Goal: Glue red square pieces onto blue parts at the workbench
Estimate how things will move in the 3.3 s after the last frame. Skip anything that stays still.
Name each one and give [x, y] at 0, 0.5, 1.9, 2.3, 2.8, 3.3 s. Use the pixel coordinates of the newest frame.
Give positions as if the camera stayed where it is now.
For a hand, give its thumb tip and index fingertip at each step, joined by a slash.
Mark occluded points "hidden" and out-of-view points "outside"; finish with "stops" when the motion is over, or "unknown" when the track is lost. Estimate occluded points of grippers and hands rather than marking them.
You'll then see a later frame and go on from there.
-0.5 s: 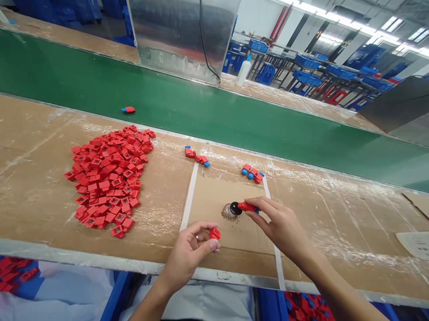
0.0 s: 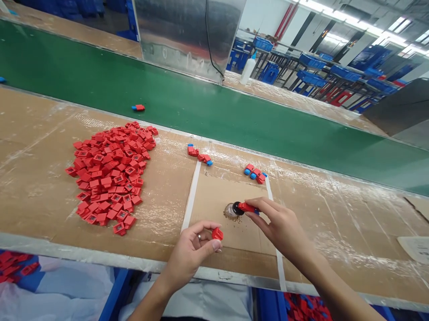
red and blue toy part: [248, 208] [251, 205] [242, 230] [232, 235] [228, 239] [232, 238]
left hand: [222, 240]/[221, 227] [220, 241]/[220, 228] [222, 245]/[222, 229] [223, 246]/[223, 230] [223, 249]/[226, 236] [227, 247]/[229, 232]
right hand: [249, 211]/[246, 205] [252, 209]/[247, 203] [246, 234]/[241, 223] [233, 240]/[229, 230] [230, 245]/[224, 241] [234, 243]/[229, 238]

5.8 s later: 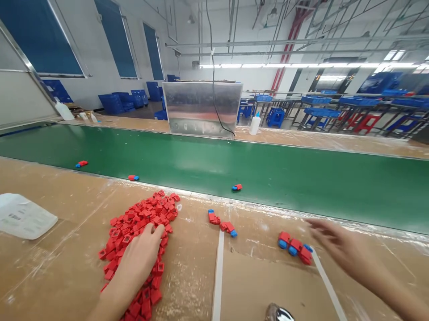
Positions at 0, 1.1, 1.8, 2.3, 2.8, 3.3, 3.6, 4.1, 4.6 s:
red and blue toy part: [237, 187] outside outside outside outside outside outside outside outside
red square piece: hidden [217, 309] outside outside outside outside outside outside outside
left hand: [156, 238]/[160, 240] [222, 317]/[229, 313] outside outside outside outside outside outside outside

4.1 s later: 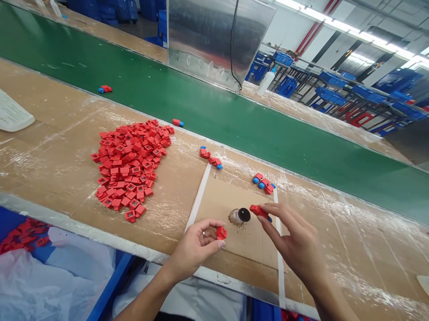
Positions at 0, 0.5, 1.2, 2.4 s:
red and blue toy part: [260, 212] [241, 234] [235, 238] [232, 246]
red square piece: [221, 233] [224, 236] [224, 237] [224, 244]
left hand: [226, 243]/[226, 226] [228, 246]/[229, 229] [229, 247]/[232, 232] [229, 251]/[231, 255]
right hand: [260, 218]/[258, 211] [244, 240]/[242, 232] [238, 243]/[236, 239] [238, 252]/[232, 251]

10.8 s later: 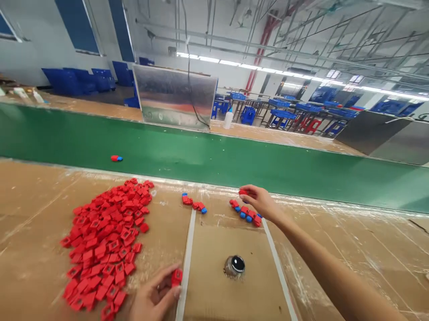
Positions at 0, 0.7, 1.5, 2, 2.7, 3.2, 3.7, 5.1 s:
red and blue toy part: [244, 193] [261, 265] [255, 267] [255, 268] [256, 261] [254, 268] [253, 265] [230, 316]
red square piece: hidden [221, 302] [221, 301] [222, 303] [222, 304] [224, 303] [223, 303] [224, 314]
right hand: [241, 194]/[239, 190] [264, 269]/[256, 257] [258, 271]/[250, 261] [258, 273]/[251, 261] [260, 265]/[253, 255] [259, 272]/[253, 262] [260, 268]/[255, 258] outside/[231, 319]

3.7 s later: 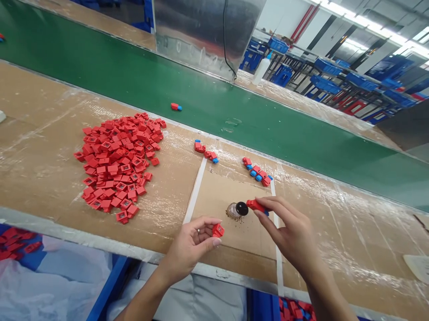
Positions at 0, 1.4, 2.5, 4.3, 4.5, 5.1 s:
red and blue toy part: [257, 206] [226, 238] [227, 245] hidden hidden [293, 193]
red square piece: [218, 230] [217, 237] [219, 245] hidden hidden hidden
red and blue toy part: [176, 107] [176, 107] [176, 107] [233, 113] [255, 107] [327, 246]
red square piece: hidden hidden hidden hidden [170, 191] [173, 200]
left hand: [221, 239]/[221, 224] [223, 245]/[228, 233] [222, 253]/[227, 255] unknown
right hand: [262, 211]/[260, 202] [231, 244]/[224, 241] [234, 252]/[225, 245] [224, 126]/[225, 124] [243, 125]/[240, 122] [293, 231]/[281, 220]

